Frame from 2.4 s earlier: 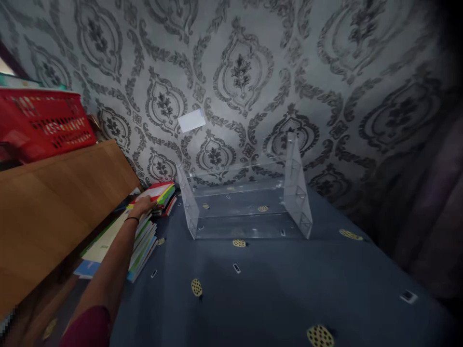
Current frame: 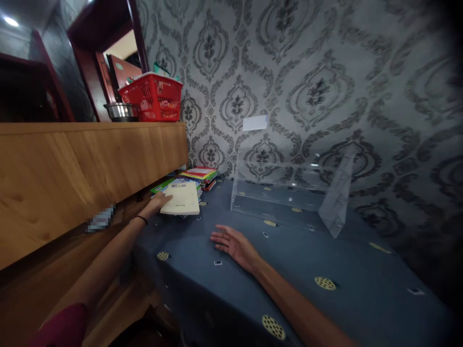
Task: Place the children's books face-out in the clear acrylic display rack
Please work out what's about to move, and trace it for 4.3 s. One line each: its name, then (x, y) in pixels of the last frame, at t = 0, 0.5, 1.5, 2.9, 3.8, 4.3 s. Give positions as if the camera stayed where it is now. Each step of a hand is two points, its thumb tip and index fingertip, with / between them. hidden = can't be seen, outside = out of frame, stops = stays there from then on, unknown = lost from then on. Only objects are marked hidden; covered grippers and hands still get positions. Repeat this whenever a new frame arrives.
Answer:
cream and green illustrated book: (182, 198) (216, 234) (234, 242) (237, 243) stops
left hand: (172, 195)/(169, 193) (204, 226)/(196, 232) (214, 222)/(216, 220) (235, 238)/(238, 224) (226, 225)/(228, 222) (236, 206)/(230, 197)
right hand: (223, 227)/(216, 227) (229, 230)/(230, 227) (240, 228)/(232, 222) (249, 237)/(253, 228) (252, 238)/(255, 228) (329, 226)/(332, 220)

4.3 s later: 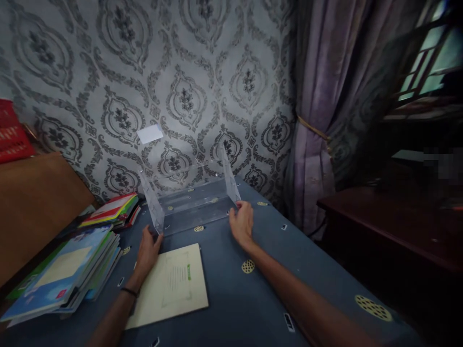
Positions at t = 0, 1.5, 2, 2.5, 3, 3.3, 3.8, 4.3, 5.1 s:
cream and green illustrated book: (169, 284) (169, 284) (169, 284) (166, 284) (162, 279) (161, 279) (159, 252) (155, 269) (167, 283)
left hand: (161, 233)/(153, 225) (164, 233)/(162, 221) (168, 250)/(165, 236) (165, 261)/(167, 249) (166, 329)/(169, 277) (163, 316)/(169, 287) (141, 261)/(138, 278) unknown
right hand: (232, 209)/(232, 202) (235, 210)/(236, 203) (214, 226)/(211, 218) (187, 259)/(183, 245) (185, 259)/(180, 252) (185, 259)/(180, 254) (188, 235)/(187, 249) (179, 248)/(184, 264) (156, 270)/(150, 266)

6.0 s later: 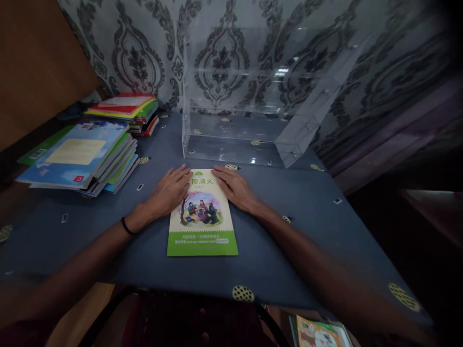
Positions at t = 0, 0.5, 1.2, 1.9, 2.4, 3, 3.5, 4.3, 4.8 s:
left hand: (187, 184)/(193, 175) (212, 198)/(227, 193) (212, 238)/(242, 251) (180, 200)/(189, 191) (181, 201)/(190, 192) (184, 199)/(195, 188) (174, 185)/(178, 168) (200, 188)/(205, 176) (223, 258)/(238, 239)
right hand: (217, 179)/(208, 172) (223, 171)/(212, 165) (223, 171)/(210, 172) (172, 246)/(160, 225) (187, 295)/(180, 251) (207, 248)/(197, 216) (174, 194)/(175, 175) (219, 175)/(214, 162) (218, 177)/(217, 160)

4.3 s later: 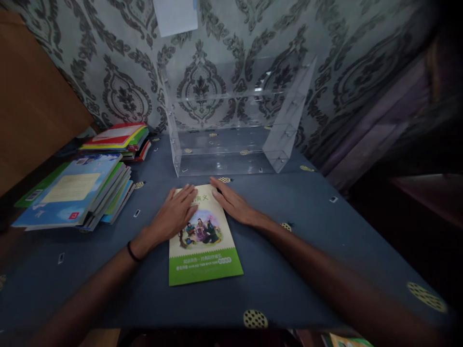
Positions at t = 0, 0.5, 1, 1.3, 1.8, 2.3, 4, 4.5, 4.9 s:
cream and green illustrated book: (203, 230) (201, 228) (200, 229) (200, 225) (198, 215) (209, 215) (207, 227) stops
left hand: (196, 207)/(200, 194) (227, 282)/(240, 258) (179, 222)/(176, 201) (173, 208)/(166, 190) (180, 188)/(183, 187) (206, 245)/(233, 231) (247, 252)/(253, 213) (239, 311)/(252, 265) (184, 254)/(189, 213)
right hand: (212, 192)/(206, 179) (211, 195)/(209, 177) (210, 218)/(206, 196) (210, 217)/(208, 196) (214, 208)/(213, 181) (247, 180)/(211, 184) (244, 181)/(214, 190) (238, 181)/(213, 191) (233, 187)/(215, 192)

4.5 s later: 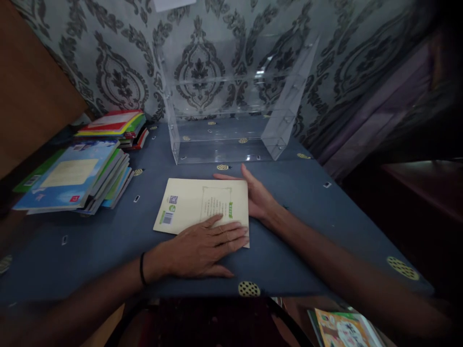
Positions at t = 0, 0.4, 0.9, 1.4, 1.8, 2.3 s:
cream and green illustrated book: (205, 209) (208, 210) (205, 212) (207, 213) (213, 187) (193, 161)
left hand: (234, 281)/(248, 242) (184, 234)/(188, 198) (168, 225)/(170, 194) (196, 244)/(201, 217) (178, 210)/(191, 204) (143, 151)/(165, 166)
right hand: (236, 166)/(212, 176) (232, 172)/(214, 178) (230, 175)/(215, 178) (227, 177)/(214, 181) (261, 161)/(220, 162) (221, 164)/(214, 137)

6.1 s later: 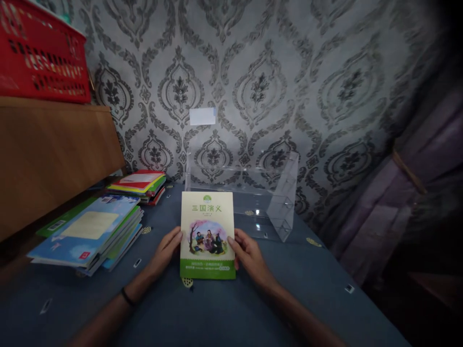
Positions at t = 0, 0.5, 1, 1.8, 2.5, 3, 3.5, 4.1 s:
cream and green illustrated book: (208, 235) (205, 235) (205, 236) (208, 237) (210, 236) (216, 228) (229, 212) (259, 125)
left hand: (184, 231)/(191, 232) (183, 238)/(191, 236) (182, 240)/(191, 236) (184, 239)/(194, 233) (188, 238)/(195, 235) (193, 230)/(199, 229) (207, 214)/(208, 216) (238, 136)/(233, 137)
right hand: (223, 238)/(219, 236) (222, 244)/(220, 236) (222, 243)/(220, 237) (222, 247)/(221, 239) (226, 246)/(222, 239) (233, 239)/(229, 232) (250, 224)/(242, 219) (278, 141)/(277, 137)

